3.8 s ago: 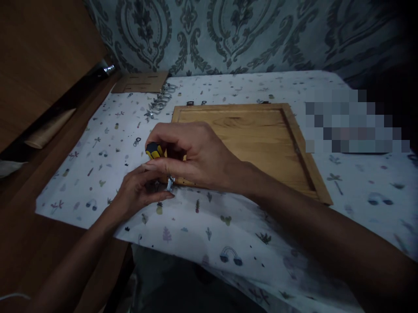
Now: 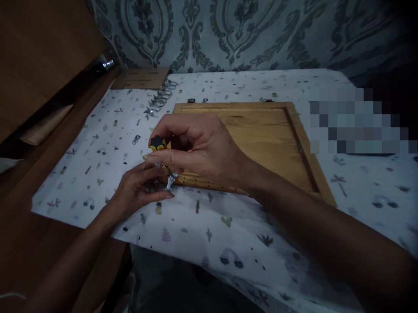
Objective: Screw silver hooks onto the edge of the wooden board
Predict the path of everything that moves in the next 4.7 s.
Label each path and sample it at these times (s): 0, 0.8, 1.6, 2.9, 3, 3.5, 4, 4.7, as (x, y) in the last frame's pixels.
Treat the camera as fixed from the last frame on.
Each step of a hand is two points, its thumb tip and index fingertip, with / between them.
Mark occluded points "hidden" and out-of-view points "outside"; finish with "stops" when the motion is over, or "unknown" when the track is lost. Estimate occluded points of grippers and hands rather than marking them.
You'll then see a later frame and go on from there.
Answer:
yellow and black screwdriver: (159, 148) (159, 147) (161, 146) (158, 153) (157, 156) (163, 141) (156, 151) (168, 150)
right hand: (143, 153)/(157, 156) (141, 153)/(152, 155) (145, 149)/(154, 153) (140, 156)/(162, 157) (133, 163)/(164, 162) (144, 142)/(153, 144) (143, 158)/(147, 159) (155, 135)/(159, 144)

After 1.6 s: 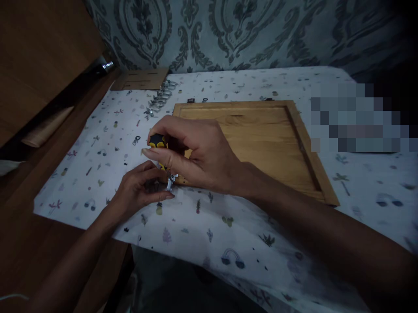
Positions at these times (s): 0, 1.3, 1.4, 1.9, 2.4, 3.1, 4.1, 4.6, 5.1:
yellow and black screwdriver: (159, 146) (156, 153) (155, 156) (162, 141) (154, 151) (166, 150) (161, 146) (160, 147) (158, 149)
right hand: (143, 149)/(153, 153) (138, 156)/(160, 157) (131, 163)/(163, 162) (142, 142)/(152, 144) (142, 158)/(146, 159) (153, 135)/(157, 144) (147, 148)/(162, 153) (152, 149)/(138, 148) (143, 158)/(146, 155)

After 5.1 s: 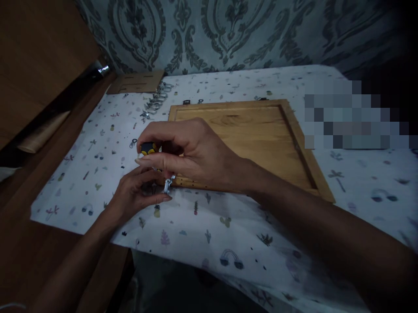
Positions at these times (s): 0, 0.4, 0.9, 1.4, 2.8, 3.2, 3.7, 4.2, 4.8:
yellow and black screwdriver: (151, 152) (154, 149) (153, 148) (153, 150) (157, 155) (157, 155) (158, 154) (159, 155) (152, 159)
right hand: (135, 161)/(140, 159) (140, 151)/(144, 153) (134, 151)/(141, 149) (135, 152)/(144, 155) (147, 152)/(140, 152) (147, 153)/(142, 154) (145, 150)/(142, 151) (152, 155)/(145, 157) (135, 165)/(151, 164)

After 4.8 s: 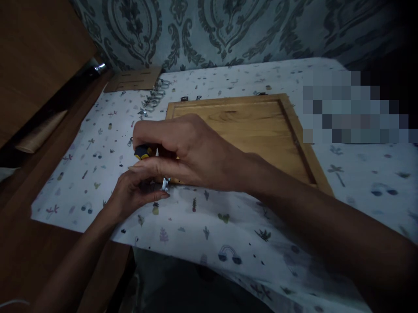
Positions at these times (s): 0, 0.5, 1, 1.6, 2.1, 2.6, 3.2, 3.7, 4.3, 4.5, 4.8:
yellow and black screwdriver: (146, 156) (151, 156) (147, 159) (148, 153) (142, 157) (157, 125) (156, 141) (154, 143) (149, 153) (150, 153) (156, 134)
right hand: (129, 162)/(146, 161) (147, 159)/(128, 157) (129, 171)/(145, 164) (150, 161)/(138, 160) (132, 170)/(144, 160) (144, 126)/(158, 124) (147, 144)/(163, 143) (146, 149)/(160, 148) (139, 164)/(159, 155) (140, 160)/(159, 151) (139, 143)/(161, 134)

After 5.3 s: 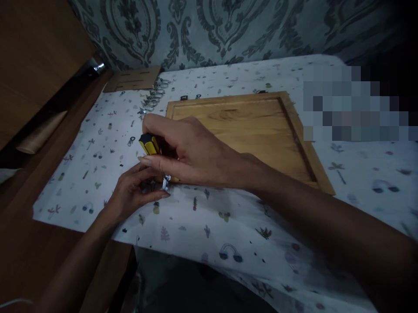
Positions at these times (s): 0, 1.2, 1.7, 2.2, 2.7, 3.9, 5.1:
yellow and black screwdriver: (152, 150) (151, 152) (145, 156) (156, 140) (154, 144) (152, 149) (154, 142)
right hand: (142, 159)/(156, 149) (144, 162)/(157, 155) (133, 164)/(147, 158) (145, 146)/(159, 139) (143, 151)/(158, 143) (140, 156)/(156, 149) (140, 147)/(159, 145)

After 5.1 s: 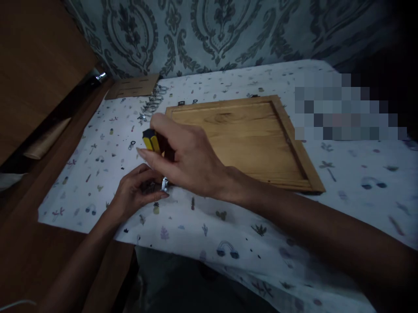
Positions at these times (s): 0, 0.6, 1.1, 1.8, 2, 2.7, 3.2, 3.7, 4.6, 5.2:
yellow and black screwdriver: (153, 145) (157, 143) (155, 148) (155, 153) (155, 153) (155, 146) (154, 153) (148, 159) (143, 160) (140, 163)
right hand: (140, 150)/(157, 148) (148, 147)/(165, 145) (142, 157)/(147, 155) (148, 165)/(167, 158) (145, 165)/(170, 155) (141, 158)/(169, 149) (143, 162)/(167, 155) (133, 167)/(151, 163) (135, 171)/(155, 168) (128, 175)/(157, 164)

